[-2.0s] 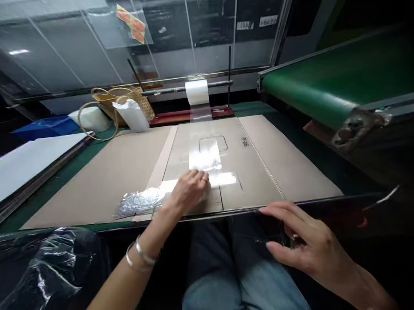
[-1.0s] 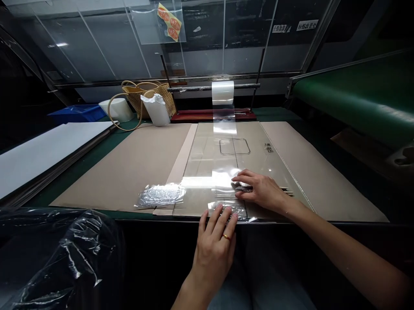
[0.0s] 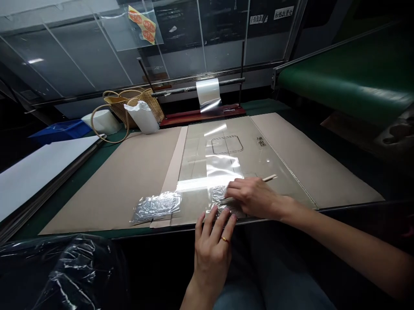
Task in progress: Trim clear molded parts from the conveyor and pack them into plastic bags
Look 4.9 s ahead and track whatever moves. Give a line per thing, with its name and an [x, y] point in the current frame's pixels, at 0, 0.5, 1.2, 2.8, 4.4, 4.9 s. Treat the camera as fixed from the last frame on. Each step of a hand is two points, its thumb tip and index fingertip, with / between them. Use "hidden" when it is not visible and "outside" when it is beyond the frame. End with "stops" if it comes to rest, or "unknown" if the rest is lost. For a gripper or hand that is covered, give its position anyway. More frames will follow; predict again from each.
craft knife with pale handle: [252, 186] [304, 193] [270, 187] hidden hidden hidden
clear molded plastic plate: [221, 211] [201, 215] [161, 203] hidden hidden hidden
left hand: [225, 231]/[238, 218] [183, 231]/[194, 220] [180, 212]/[185, 204] unknown
right hand: [236, 196]/[230, 200] [303, 196]/[291, 192] [250, 191]/[247, 193] unknown

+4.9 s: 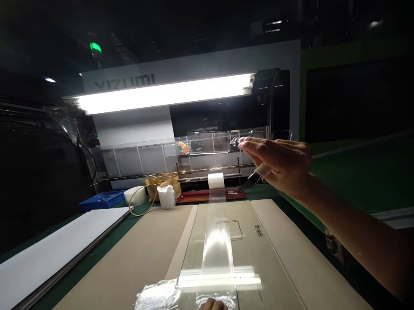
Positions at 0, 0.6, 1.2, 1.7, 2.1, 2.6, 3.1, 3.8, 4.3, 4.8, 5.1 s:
craft knife with pale handle: [260, 172] [278, 157] [272, 165] [289, 147] [279, 200] [298, 254] outside outside outside outside outside
clear molded plastic plate: [210, 143] [212, 124] [210, 136] [179, 140] [191, 188] [207, 237] outside outside outside outside outside
clear molded plate with runner: hidden hidden [288, 126] [248, 133] [247, 183] [263, 235] outside outside outside outside outside
right hand: [241, 160]/[240, 151] [250, 146]/[253, 128] [250, 146]/[246, 131] [268, 143]/[273, 108] [265, 190]/[264, 169] [278, 240]/[273, 220] outside outside outside outside outside

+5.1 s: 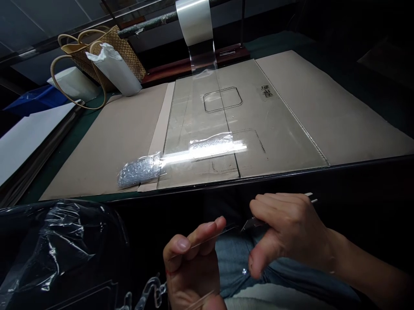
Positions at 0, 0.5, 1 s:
clear molded plastic plate: [199, 267] [199, 265] [205, 274]
clear molded plate with runner: [91, 298] [87, 289] [85, 272]
left hand: outside/[186, 246] outside/[191, 244] outside/[192, 235]
right hand: [249, 285]/[273, 231] [248, 286]/[277, 237] [249, 272]/[275, 235]

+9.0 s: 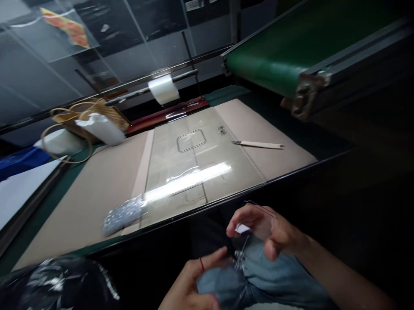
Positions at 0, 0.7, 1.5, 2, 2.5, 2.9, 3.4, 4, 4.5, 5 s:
craft knife with pale handle: [259, 145] [259, 145] [259, 145] [259, 145] [251, 145] [237, 234] [245, 234] [244, 236] [242, 233] [241, 232]
clear molded plastic plate: [217, 276] hidden hidden hidden [206, 251] [212, 258] [220, 266] [220, 263] [217, 263] [216, 262]
clear molded plate with runner: [257, 224] [254, 214] [249, 204] [246, 129] stops
left hand: outside/[219, 254] [219, 260]/[213, 232] unknown
right hand: [272, 269]/[232, 226] [240, 307]/[208, 259] [251, 223]/[221, 185] [235, 118]/[239, 120] [232, 145]/[233, 150] [215, 301]/[216, 252] [224, 294]/[237, 252] [221, 283]/[236, 253] [219, 290]/[235, 251] [218, 289]/[233, 250]

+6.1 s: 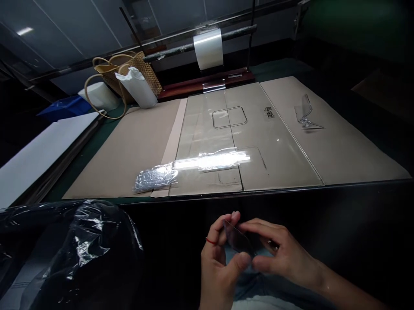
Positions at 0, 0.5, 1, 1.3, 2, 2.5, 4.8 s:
craft knife with pale handle: [272, 245] [304, 168] [257, 154] [249, 157] [248, 162] [235, 166] [323, 119]
clear molded plastic plate: [241, 241] [259, 169] [217, 163] [212, 167] [210, 168] [208, 187] hidden
left hand: [245, 263]/[228, 220] [220, 162]/[224, 163] [222, 200]/[228, 192] [217, 201]/[226, 192] [214, 203]/[225, 191] [214, 203]/[225, 189] unknown
right hand: [253, 271]/[239, 231] [272, 183]/[263, 158] [227, 168]/[221, 155] [223, 171]/[216, 159] [226, 172]/[219, 175] [218, 173]/[214, 179] [305, 117]/[312, 125]

